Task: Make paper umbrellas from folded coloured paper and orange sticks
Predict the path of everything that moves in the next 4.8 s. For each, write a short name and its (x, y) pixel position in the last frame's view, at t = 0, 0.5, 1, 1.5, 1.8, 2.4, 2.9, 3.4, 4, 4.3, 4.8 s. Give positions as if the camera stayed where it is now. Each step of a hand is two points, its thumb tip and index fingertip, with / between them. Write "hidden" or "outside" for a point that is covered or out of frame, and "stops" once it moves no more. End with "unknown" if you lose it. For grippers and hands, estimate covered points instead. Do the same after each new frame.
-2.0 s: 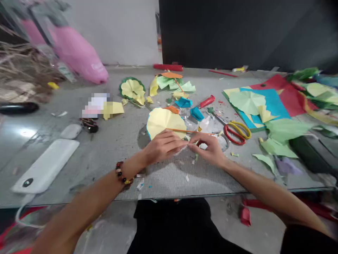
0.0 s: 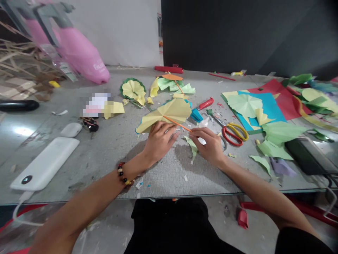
yellow and blue paper umbrella with orange stick: (164, 116) (173, 114) (181, 109) (180, 115) (185, 109) (192, 110) (195, 110) (203, 115) (208, 122) (209, 122) (205, 112)
left hand: (180, 134)/(180, 127) (183, 134)/(183, 135) (185, 136)/(185, 137) (186, 140)/(189, 135) (187, 142)/(189, 136) (187, 142)/(187, 136) (186, 141)/(187, 136) (183, 139)/(187, 134) stops
right hand: (192, 137)/(188, 137) (184, 146)/(182, 145) (187, 139)/(187, 138) (189, 137)/(187, 136) (189, 137)/(186, 136) (189, 137)/(188, 136) (190, 137)/(190, 136) (190, 139)/(188, 137) (192, 141)/(189, 139) (191, 139)/(188, 137) (195, 138)/(192, 134)

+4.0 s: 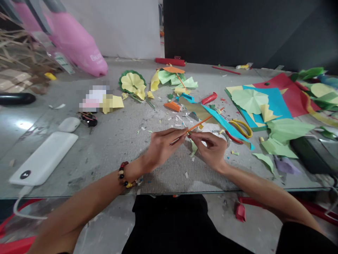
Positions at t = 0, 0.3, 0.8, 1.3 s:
yellow and blue paper umbrella with orange stick: (212, 117) (213, 118) (210, 107) (213, 110)

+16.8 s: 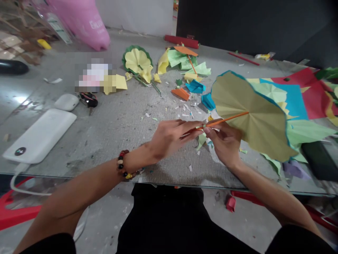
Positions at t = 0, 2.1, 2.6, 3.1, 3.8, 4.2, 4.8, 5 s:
yellow and blue paper umbrella with orange stick: (248, 114) (256, 123) (253, 123) (247, 117) (233, 100) (198, 83) (193, 88) (192, 89)
small light green paper strip: (201, 127) (206, 132) (208, 132) (207, 127) (206, 122) (202, 122) (199, 125) (198, 127)
left hand: (201, 132)/(202, 126) (201, 138)/(202, 135) (199, 137)/(210, 134) (199, 134)/(202, 130) (194, 124)/(193, 121) (180, 111)/(178, 94) (192, 126)/(196, 118) (192, 129)/(201, 123)

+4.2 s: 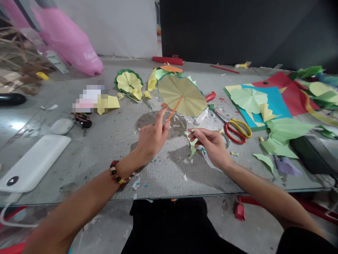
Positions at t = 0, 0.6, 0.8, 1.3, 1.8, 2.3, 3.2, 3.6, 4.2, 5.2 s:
yellow and blue paper umbrella with orange stick: (182, 97) (177, 103) stops
small light green paper strip: (189, 132) (188, 134) (186, 136) (187, 140) (188, 140) (190, 138) (189, 140) (187, 139) stops
left hand: (169, 123)/(166, 108) (181, 136)/(184, 129) (181, 139)/(189, 133) (185, 146)/(190, 139) (185, 146)/(187, 143) (182, 145)/(189, 139) (185, 143)/(188, 142) (184, 142)/(188, 140) (184, 141)/(186, 138) (184, 141)/(185, 138)
right hand: (195, 132)/(188, 130) (192, 133)/(192, 134) (189, 137)/(188, 138) (188, 138)/(188, 139) (189, 138)/(186, 137) (188, 139)/(186, 137) (189, 143)/(186, 137) (190, 142)/(186, 137) (190, 140)/(184, 137) (189, 141)/(183, 139)

